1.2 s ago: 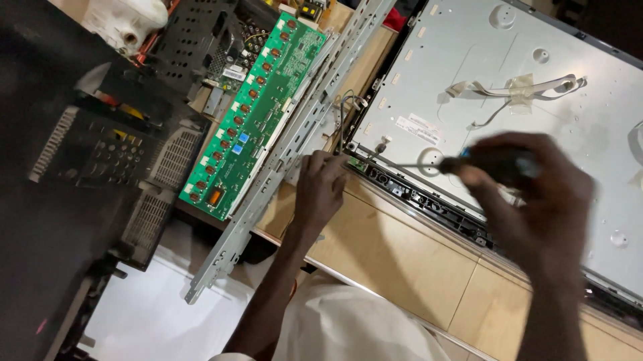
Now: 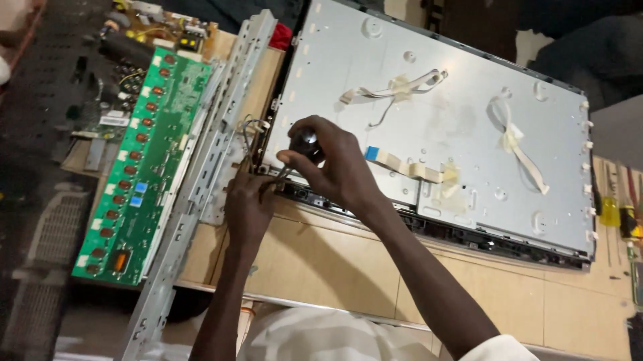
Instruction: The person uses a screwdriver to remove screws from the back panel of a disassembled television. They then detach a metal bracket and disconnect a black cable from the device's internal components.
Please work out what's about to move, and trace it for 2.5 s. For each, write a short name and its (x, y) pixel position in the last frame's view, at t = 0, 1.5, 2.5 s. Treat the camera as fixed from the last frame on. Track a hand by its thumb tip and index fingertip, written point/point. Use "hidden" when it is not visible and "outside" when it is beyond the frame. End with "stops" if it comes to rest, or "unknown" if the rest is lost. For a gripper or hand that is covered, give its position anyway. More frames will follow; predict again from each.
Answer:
left hand: (275, 185)/(274, 178) (276, 176)/(269, 186) (267, 169)/(276, 152)
right hand: (282, 155)/(291, 133) (278, 209)/(277, 199) (287, 167)/(256, 165)

